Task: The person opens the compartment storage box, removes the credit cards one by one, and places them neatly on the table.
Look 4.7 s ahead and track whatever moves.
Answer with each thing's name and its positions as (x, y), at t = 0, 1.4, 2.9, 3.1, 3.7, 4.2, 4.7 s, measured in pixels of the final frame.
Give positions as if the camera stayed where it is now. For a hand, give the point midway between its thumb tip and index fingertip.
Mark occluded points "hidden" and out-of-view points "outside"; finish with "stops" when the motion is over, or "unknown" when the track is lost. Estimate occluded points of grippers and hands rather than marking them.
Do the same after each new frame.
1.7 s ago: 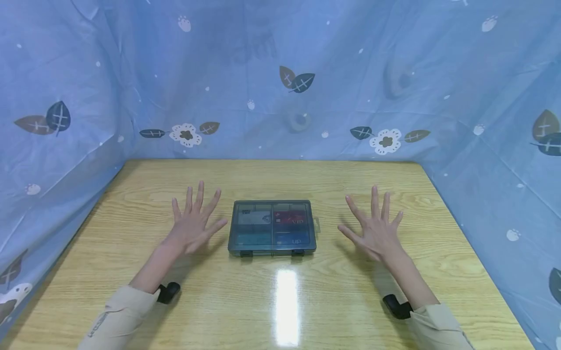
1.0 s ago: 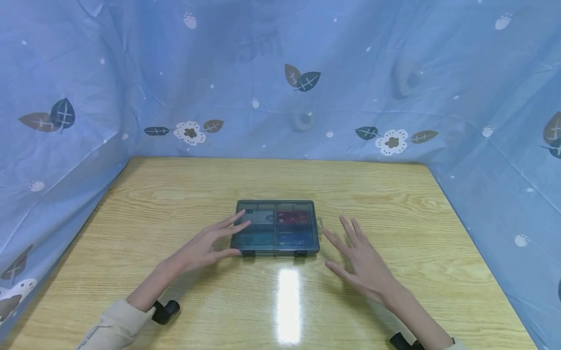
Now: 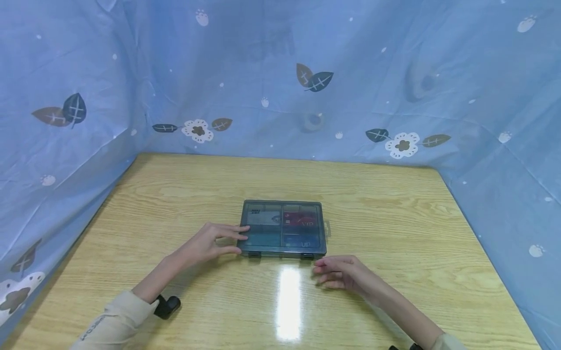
right hand: (320, 267) (304, 261) (278, 271) (268, 268) (254, 260) stops

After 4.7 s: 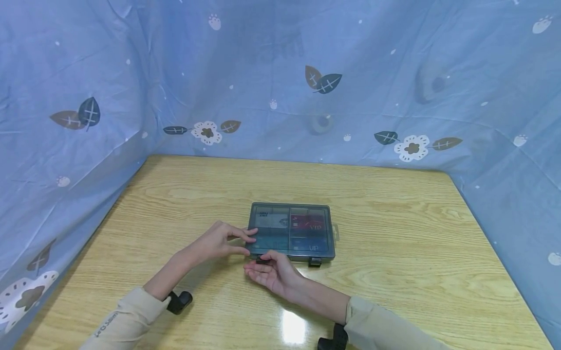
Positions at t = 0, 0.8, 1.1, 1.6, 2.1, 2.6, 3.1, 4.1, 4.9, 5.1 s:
left hand: (254, 250) (254, 250) (253, 251) (253, 252) (254, 247) (250, 237) (248, 253) stops
right hand: (258, 260) (270, 278) (295, 278) (330, 247) (329, 245) (333, 235) (334, 207) (327, 168) (321, 190) (320, 190)

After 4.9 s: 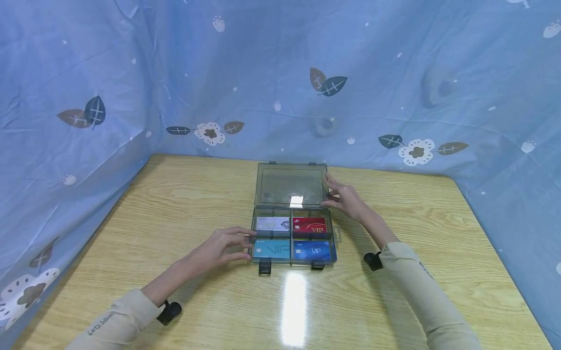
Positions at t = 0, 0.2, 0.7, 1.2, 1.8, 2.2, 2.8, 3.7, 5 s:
right hand: (324, 192) (323, 193) (323, 194) (323, 195) (322, 195) (329, 194) (337, 205) (340, 249) unknown

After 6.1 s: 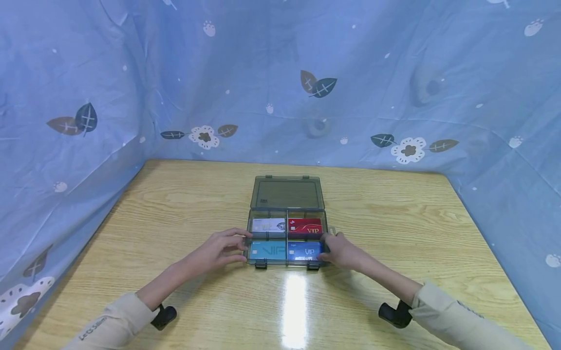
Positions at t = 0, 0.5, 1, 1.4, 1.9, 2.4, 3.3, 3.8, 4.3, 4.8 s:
dark blue VIP card: (305, 252) (305, 252) (304, 252) (306, 251) (305, 249) (308, 248) (318, 247) (329, 246) (342, 245) (356, 236)
right hand: (321, 254) (322, 255) (320, 261) (320, 247) (313, 247) (317, 247) (332, 245) (343, 244) (356, 246) (371, 237)

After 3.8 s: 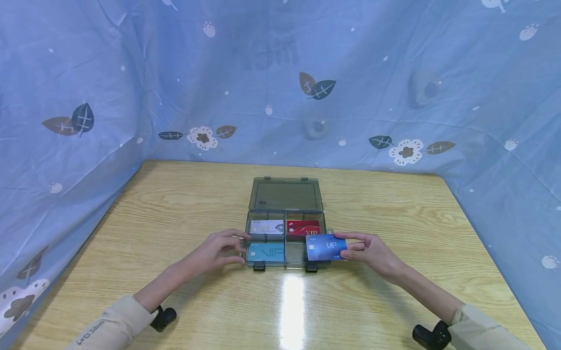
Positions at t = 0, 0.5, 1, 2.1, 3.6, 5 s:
dark blue VIP card: (327, 247) (341, 246) (354, 237) (365, 222) (366, 204) (356, 201)
right hand: (341, 246) (354, 248) (369, 238) (379, 221) (378, 203) (368, 199)

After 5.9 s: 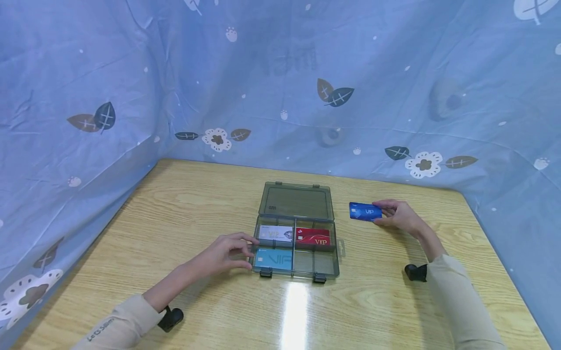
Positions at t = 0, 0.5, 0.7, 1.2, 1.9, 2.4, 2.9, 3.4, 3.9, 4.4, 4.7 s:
right hand: (378, 214) (376, 214) (376, 214) (376, 214) (376, 214) (381, 206) (379, 214) (367, 228) (358, 242) (345, 245) (338, 242)

